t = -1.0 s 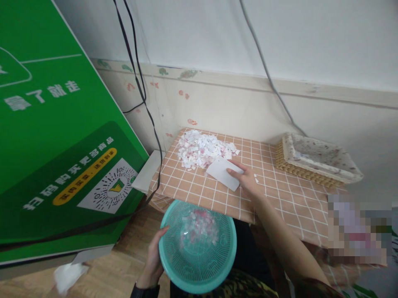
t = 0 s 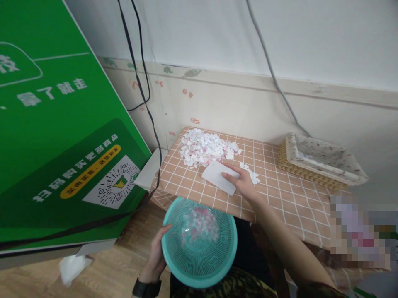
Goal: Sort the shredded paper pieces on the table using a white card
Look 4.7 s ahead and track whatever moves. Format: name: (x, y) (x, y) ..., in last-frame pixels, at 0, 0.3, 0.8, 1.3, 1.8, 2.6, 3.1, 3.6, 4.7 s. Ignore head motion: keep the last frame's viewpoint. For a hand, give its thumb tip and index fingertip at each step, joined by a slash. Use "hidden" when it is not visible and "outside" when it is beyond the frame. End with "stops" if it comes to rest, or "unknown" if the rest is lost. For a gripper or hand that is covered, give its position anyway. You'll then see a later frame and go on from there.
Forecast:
white card: (220, 177) (224, 176) (231, 174) (231, 173) (227, 174) (223, 178) (220, 180) (218, 182) (218, 178)
right hand: (224, 175)/(222, 165) (228, 172)/(227, 163) (234, 171)/(235, 161) (236, 168)/(237, 159) (232, 171)/(231, 161) (227, 173)/(226, 164) (225, 175)/(222, 166) (222, 178)/(217, 168) (227, 185)/(221, 175)

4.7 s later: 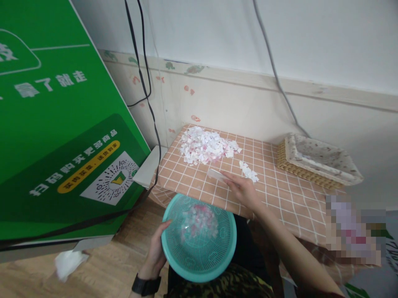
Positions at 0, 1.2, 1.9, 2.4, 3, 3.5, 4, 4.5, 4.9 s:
white card: (218, 175) (220, 174) (227, 174) (225, 174) (231, 174) (227, 177) (227, 177) (219, 179) (211, 200)
right hand: (228, 182)/(221, 172) (227, 178)/(223, 167) (232, 169)/(233, 161) (229, 170)/(230, 162) (235, 172)/(234, 163) (230, 172)/(229, 164) (232, 174)/(230, 166) (224, 176)/(221, 166) (217, 195)/(210, 185)

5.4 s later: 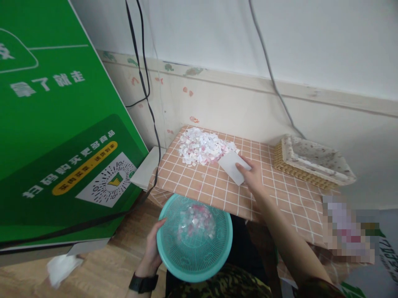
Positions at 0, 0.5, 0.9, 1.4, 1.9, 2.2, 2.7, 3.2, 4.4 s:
teal plastic colander basket: (195, 237) (194, 237) (194, 237) (194, 236) (194, 237) (194, 236) (195, 236) (194, 238) (209, 242)
white card: (234, 167) (229, 166) (224, 170) (222, 168) (219, 170) (214, 179) (211, 190) (219, 193) (230, 162)
left hand: (168, 222)/(173, 221) (168, 221)/(172, 221) (167, 221)/(171, 220) (167, 221)/(171, 221) (166, 221)/(170, 220) (166, 220)/(170, 219) (168, 226)/(174, 222) (166, 228)/(171, 226) (181, 237)/(185, 238)
right hand: (238, 164)/(240, 156) (232, 163)/(233, 154) (227, 165)/(226, 157) (226, 165)/(224, 156) (222, 167)/(221, 159) (218, 175)/(216, 166) (215, 185)/(213, 175) (226, 191)/(224, 181) (236, 159)/(237, 156)

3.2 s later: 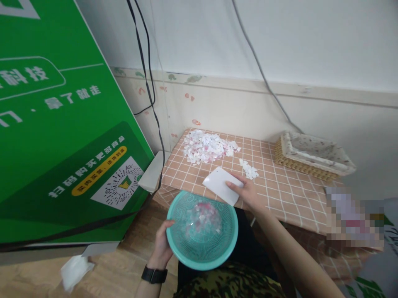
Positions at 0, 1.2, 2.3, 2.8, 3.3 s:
teal plastic colander basket: (202, 228) (216, 233) (210, 234) stops
white card: (223, 185) (232, 158) (229, 163) (219, 162) (216, 163)
left hand: (176, 220)/(180, 218) (189, 229)/(193, 230) (182, 228)/(186, 228) (184, 231)/(186, 234) (183, 227)/(185, 222)
right hand: (229, 183)/(227, 174) (237, 155)/(238, 152) (231, 160)/(232, 156) (224, 159)/(221, 157) (221, 162)/(218, 160)

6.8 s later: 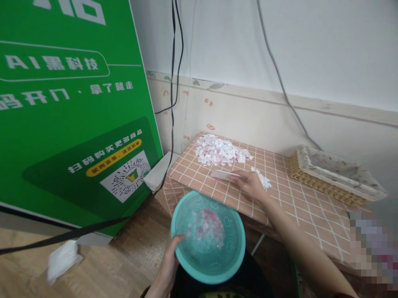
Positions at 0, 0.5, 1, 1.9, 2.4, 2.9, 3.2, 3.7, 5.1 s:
teal plastic colander basket: (208, 237) (207, 230) (207, 227) (207, 228) (207, 229) stops
white card: (225, 175) (222, 182) (229, 177) (245, 172) (239, 166) (232, 166) (230, 166) (225, 166) (229, 166)
right hand: (233, 176)/(229, 174) (229, 183)/(222, 181) (235, 174)/(234, 166) (249, 170)/(249, 163) (244, 163)/(244, 158) (239, 163)/(236, 158) (237, 165)/(234, 160) (232, 166)/(227, 161) (234, 164)/(230, 159)

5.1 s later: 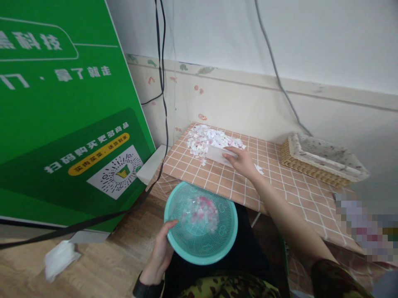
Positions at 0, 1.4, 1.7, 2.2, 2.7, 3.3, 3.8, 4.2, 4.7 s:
white card: (221, 156) (216, 156) (213, 159) (210, 160) (211, 168) (202, 183) (218, 181) (254, 172) (238, 166)
small clump of paper shreds: (203, 161) (203, 161) (200, 166) (198, 168) (200, 172) hidden hidden hidden hidden
right hand: (225, 155)/(221, 149) (221, 154)/(217, 149) (219, 157)/(214, 153) (216, 159)/(210, 155) (221, 171)/(212, 168) (204, 196)/(196, 185) (221, 195)/(213, 182) (256, 179)/(255, 169) (243, 164)/(240, 161)

